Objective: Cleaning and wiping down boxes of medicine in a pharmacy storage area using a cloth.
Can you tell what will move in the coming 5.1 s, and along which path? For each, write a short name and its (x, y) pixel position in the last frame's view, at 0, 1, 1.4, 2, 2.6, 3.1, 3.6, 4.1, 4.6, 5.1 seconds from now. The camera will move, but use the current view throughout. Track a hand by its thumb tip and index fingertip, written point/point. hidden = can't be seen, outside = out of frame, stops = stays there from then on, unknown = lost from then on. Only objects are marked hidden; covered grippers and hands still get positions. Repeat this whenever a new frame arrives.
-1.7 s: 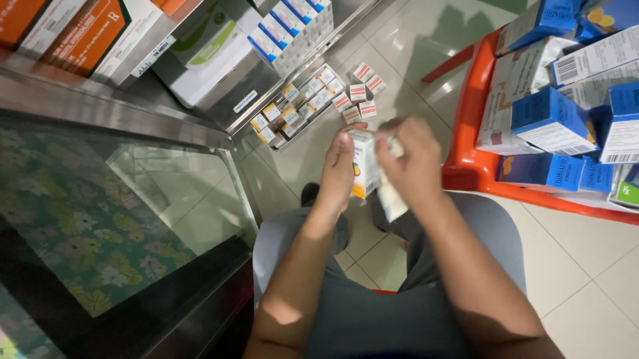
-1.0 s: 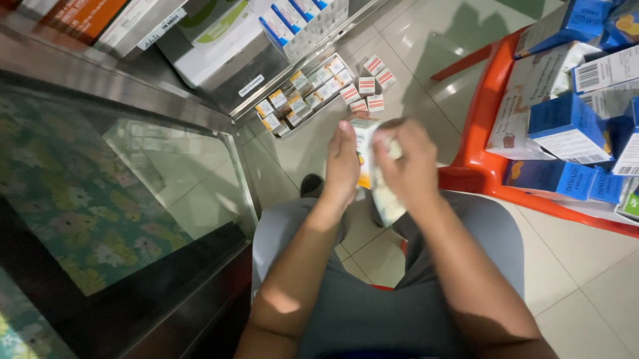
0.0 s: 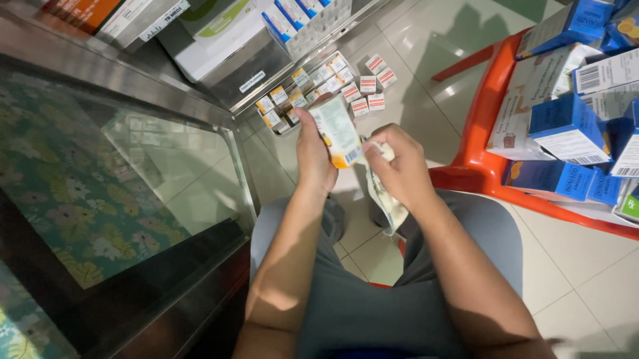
pale cleaning cloth: (385, 196) (400, 193) (400, 190) (376, 200) (376, 195) (376, 198) (374, 190) (401, 199) (381, 195) (396, 170)
white and orange medicine box with fruit picture: (337, 131) (371, 141) (373, 141) (344, 132) (363, 133) (347, 129) (328, 128) (338, 124) (358, 136) (374, 142)
left hand: (301, 101)/(330, 107) (383, 152)/(378, 119) (375, 153)/(380, 123) (336, 124)/(333, 111) (342, 127)/(349, 117) (319, 127)/(331, 115) (278, 123)/(299, 104) (298, 115)/(308, 95) (339, 114)/(348, 105) (368, 123)/(370, 108)
right hand: (365, 151)/(367, 148) (388, 134)/(392, 131) (383, 135)/(384, 134) (365, 149)/(364, 149) (373, 142)/(374, 143) (365, 147)/(367, 149) (375, 141)/(371, 141) (393, 143)/(389, 145) (377, 145)/(382, 140) (401, 117)/(403, 118)

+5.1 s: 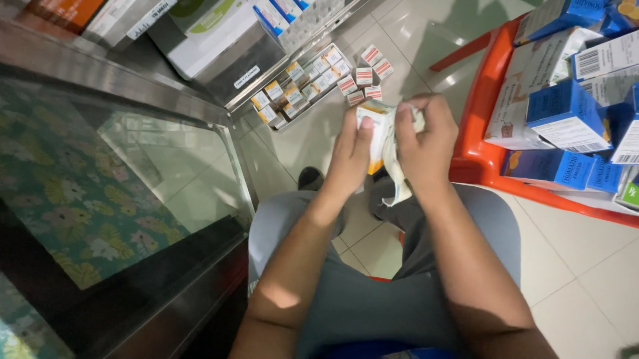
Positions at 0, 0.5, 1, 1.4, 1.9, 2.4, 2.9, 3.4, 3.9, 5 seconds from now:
pale cleaning cloth: (395, 165) (374, 176) (386, 179) (389, 180) (389, 179) (378, 164) (403, 122) outside hidden hidden
white and orange medicine box with fruit picture: (372, 136) (361, 120) (361, 123) (344, 116) (342, 124) (344, 120) (362, 55) outside hidden hidden
left hand: (366, 117)/(369, 101) (359, 113)/(356, 88) (350, 113)/(347, 87) (317, 108)/(322, 90) (311, 98)/(345, 93) (323, 98)/(334, 87) (367, 51)/(343, 27) outside unknown
right hand: (400, 110)/(403, 110) (385, 116)/(384, 116) (377, 129)/(381, 131) (394, 127)/(391, 126) (389, 132)/(387, 131) (361, 116)/(362, 107) (374, 87)/(378, 72) outside unknown

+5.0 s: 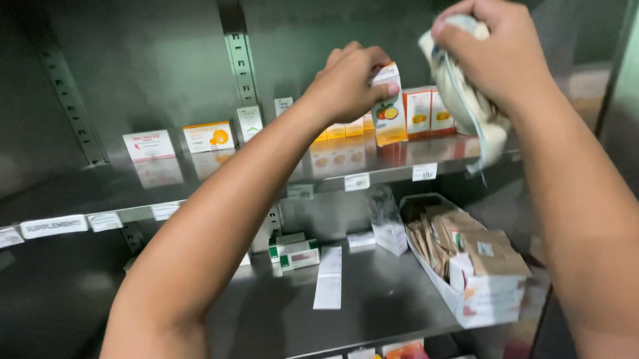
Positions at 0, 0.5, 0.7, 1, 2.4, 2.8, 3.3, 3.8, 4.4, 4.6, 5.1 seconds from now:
pale cleaning cloth: (466, 95) (440, 80) (439, 90) (466, 100) (400, 355) hidden hidden hidden hidden hidden hidden
white and orange medicine box with fruit picture: (388, 105) (365, 122) (369, 136) (382, 137) hidden hidden hidden hidden hidden hidden hidden
left hand: (395, 88)/(389, 65) (378, 105)/(370, 85) (380, 119)/(375, 108) (385, 133)/(374, 126) (376, 326)/(363, 289) outside unknown
right hand: (442, 31)/(438, 30) (425, 12)/(432, 6) (422, 24)/(431, 26) (444, 23)/(453, 28) (416, 323)/(419, 305) outside unknown

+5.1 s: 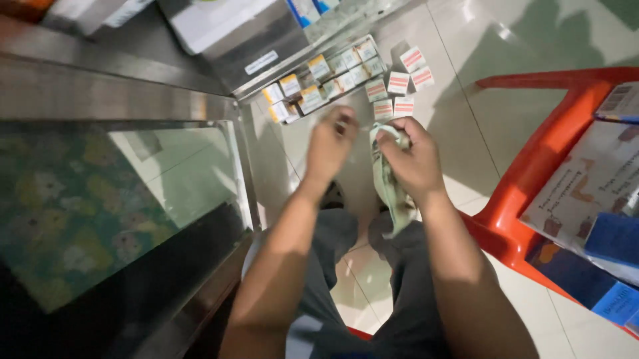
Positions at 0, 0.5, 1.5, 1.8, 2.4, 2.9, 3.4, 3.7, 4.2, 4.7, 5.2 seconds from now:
pale cleaning cloth: (391, 182) (391, 180) (407, 210) (405, 278) (394, 242) (375, 243) (377, 248) (370, 253) (376, 242) (370, 261) (366, 255)
white and orange medicine box with fruit picture: (310, 99) (319, 106) (353, 132) (367, 185) (370, 180) (359, 166) (359, 164) (356, 166) (356, 170) (351, 162) (349, 158)
left hand: (351, 124)/(354, 118) (315, 102)/(315, 94) (338, 125)/(345, 94) (355, 198)/(375, 155) (356, 167)/(376, 142) (341, 166)/(364, 139) (330, 164)/(353, 135) (330, 164)/(357, 138) (326, 165)/(354, 140) (323, 159)/(350, 133) (312, 157)/(344, 131)
right hand: (379, 137)/(382, 131) (370, 135)/(374, 127) (406, 155)/(406, 148) (401, 212)/(406, 204) (395, 186)/(399, 179) (370, 180)/(378, 171) (369, 183)/(375, 174) (358, 192)/(366, 183) (370, 182)/(378, 177) (359, 194)/(366, 187) (351, 196)/(354, 185)

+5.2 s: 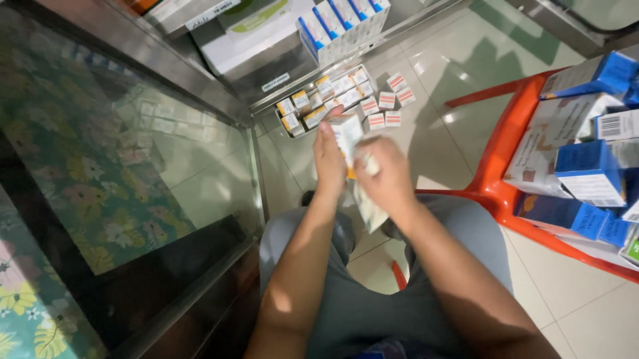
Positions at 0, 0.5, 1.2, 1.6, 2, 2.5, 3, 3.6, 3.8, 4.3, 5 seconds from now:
pale cleaning cloth: (370, 201) (382, 195) (380, 200) (383, 198) (390, 181) (387, 187) (384, 193) (384, 189) (390, 187) (381, 197) (383, 197)
white and orange medicine box with fruit picture: (347, 144) (350, 144) (357, 144) (363, 145) (369, 155) (364, 155) (367, 152) (362, 154) (367, 158) (363, 150) (350, 145)
left hand: (325, 123)/(345, 108) (320, 116)/(342, 109) (339, 118)/(356, 106) (347, 120)/(366, 107) (360, 125)/(374, 113) (353, 127)/(368, 115) (355, 129)/(368, 113) (348, 129)/(364, 112) (357, 133)/(371, 116) (350, 128)/(365, 111) (328, 123)/(350, 107)
right hand: (354, 157)/(356, 148) (363, 159)/(365, 150) (362, 161)/(366, 155) (366, 156)/(370, 151) (381, 138)/(387, 134) (376, 140)/(381, 136) (376, 148)/(380, 144) (375, 146)/(380, 141) (383, 143)/(387, 139) (373, 152)/(378, 148) (364, 160)/(369, 152)

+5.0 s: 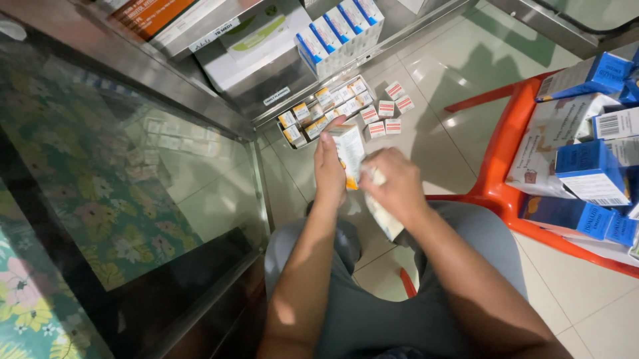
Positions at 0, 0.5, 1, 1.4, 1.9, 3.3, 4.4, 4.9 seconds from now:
pale cleaning cloth: (382, 206) (381, 209) (385, 205) (383, 203) (374, 217) (374, 201) (382, 199) (373, 209)
white and orange medicine box with fruit picture: (348, 156) (352, 154) (349, 149) (360, 146) (350, 150) (354, 149) (355, 156) (350, 150)
left hand: (326, 135)/(348, 119) (325, 131)/(348, 115) (328, 134)/(332, 126) (341, 132)/(345, 118) (328, 134)/(338, 119) (330, 136)/(336, 124) (333, 139)/(344, 127) (326, 140)/(341, 128)
right hand: (363, 170)/(367, 163) (361, 172)/(367, 168) (377, 161)/(378, 159) (375, 161)/(377, 156) (358, 175)/(361, 170) (362, 163)/(367, 158) (367, 159)/(369, 155) (353, 170)/(362, 162)

